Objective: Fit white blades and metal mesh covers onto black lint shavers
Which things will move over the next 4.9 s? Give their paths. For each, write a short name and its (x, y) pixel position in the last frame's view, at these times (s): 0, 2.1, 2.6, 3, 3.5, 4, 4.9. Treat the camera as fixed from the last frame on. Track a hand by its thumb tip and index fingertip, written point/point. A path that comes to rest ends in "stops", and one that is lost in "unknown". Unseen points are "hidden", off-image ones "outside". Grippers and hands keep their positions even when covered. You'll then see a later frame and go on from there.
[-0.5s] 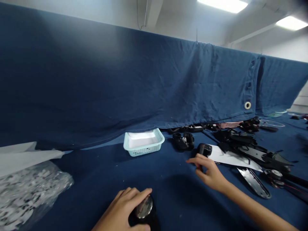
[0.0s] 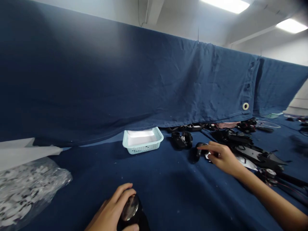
black lint shaver with metal mesh cover: (136, 219) (157, 201) (172, 193) (174, 193) (173, 193) (176, 197) (174, 192)
right hand: (211, 157)/(197, 151) (164, 218)/(157, 193) (180, 194)/(163, 169) (180, 196)/(166, 169) (177, 173)/(162, 199) (176, 177)/(171, 201) (173, 182)/(162, 179)

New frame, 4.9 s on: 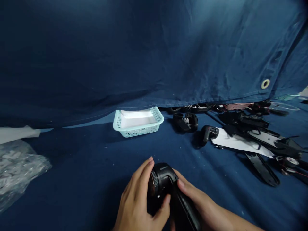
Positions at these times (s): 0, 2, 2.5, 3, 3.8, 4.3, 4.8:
black lint shaver with metal mesh cover: (175, 192) (172, 183) (166, 183) (165, 184) (166, 184) (176, 188) (174, 191)
right hand: (175, 180)/(160, 172) (183, 190)/(164, 167) (176, 212)/(164, 172) (179, 220)/(166, 184) (174, 222)/(160, 170) (181, 202)/(168, 163) (184, 205)/(167, 164)

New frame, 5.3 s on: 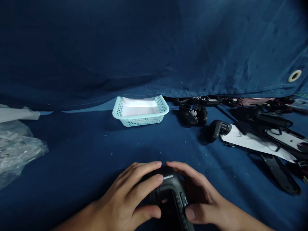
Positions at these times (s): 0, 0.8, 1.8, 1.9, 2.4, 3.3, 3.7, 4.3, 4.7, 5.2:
black lint shaver with metal mesh cover: (177, 198) (180, 212) (180, 206) (179, 205) (179, 207) (182, 205) (183, 207) (180, 192) (189, 189) (168, 167)
left hand: (154, 210)/(162, 179) outside/(164, 200) (156, 225)/(162, 194) (155, 226)/(162, 194) (158, 229)/(161, 196) (159, 228)/(164, 199) outside/(169, 199) (161, 211)/(159, 162) (161, 204)/(159, 162) (153, 177)/(151, 166)
right hand: (189, 225)/(171, 166) outside/(173, 172) outside/(172, 170) outside/(172, 169) outside/(165, 170) (189, 204)/(169, 172) (193, 213)/(167, 172) (186, 183)/(164, 164) (188, 163)/(174, 211) (179, 166)/(163, 197)

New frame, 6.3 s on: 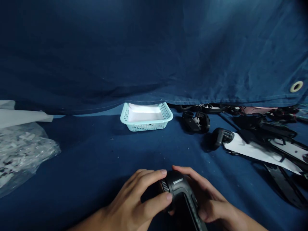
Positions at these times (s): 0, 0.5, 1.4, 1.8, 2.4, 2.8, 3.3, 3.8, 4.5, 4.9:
black lint shaver with metal mesh cover: (186, 199) (189, 211) (191, 209) (195, 217) (187, 202) (184, 194) hidden hidden (181, 200) (179, 201)
left hand: (148, 197)/(168, 199) (155, 207)/(173, 214) (160, 218)/(179, 223) (168, 228)/(177, 212) (154, 199)/(173, 201) (151, 191)/(168, 187) unknown
right hand: (205, 222)/(175, 168) outside/(181, 179) (199, 205)/(175, 175) (208, 223)/(175, 180) (199, 209)/(172, 169) (197, 198)/(177, 165) (237, 154)/(231, 140) (199, 182)/(191, 153) (194, 215)/(180, 196) (193, 214)/(179, 198)

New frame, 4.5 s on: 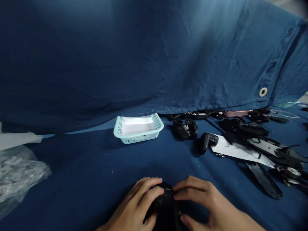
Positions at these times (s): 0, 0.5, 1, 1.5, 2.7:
black lint shaver with metal mesh cover: (173, 207) (172, 208) (172, 207) (171, 204) (171, 192)
left hand: (146, 208)/(164, 195) (147, 206)/(164, 196) (147, 205)/(162, 198) (145, 206)/(162, 200) (150, 200)/(156, 183)
right hand: (185, 219)/(172, 203) (185, 218)/(171, 204) (183, 216)/(166, 203) (182, 210)/(169, 201) (180, 211)/(168, 179)

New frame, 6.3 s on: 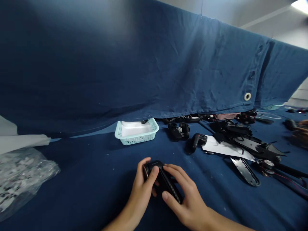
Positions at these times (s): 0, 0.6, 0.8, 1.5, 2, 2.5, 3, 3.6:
black lint shaver with metal mesh cover: (165, 178) (161, 198) (161, 197) (158, 193) (163, 204) (160, 187) (158, 188) (157, 191)
left hand: (154, 165)/(150, 159) (158, 174)/(158, 176) (159, 173)/(158, 175) (154, 169)/(155, 174) (162, 181)/(161, 181) (150, 168)/(147, 167) (142, 167)/(145, 168) (142, 168)/(148, 169)
right hand: (167, 190)/(164, 170) (170, 203)/(163, 198) (169, 202)/(161, 195) (168, 188)/(161, 180) (170, 165)/(171, 177) (164, 187)/(157, 175) (166, 186)/(156, 174) (165, 192)/(159, 180)

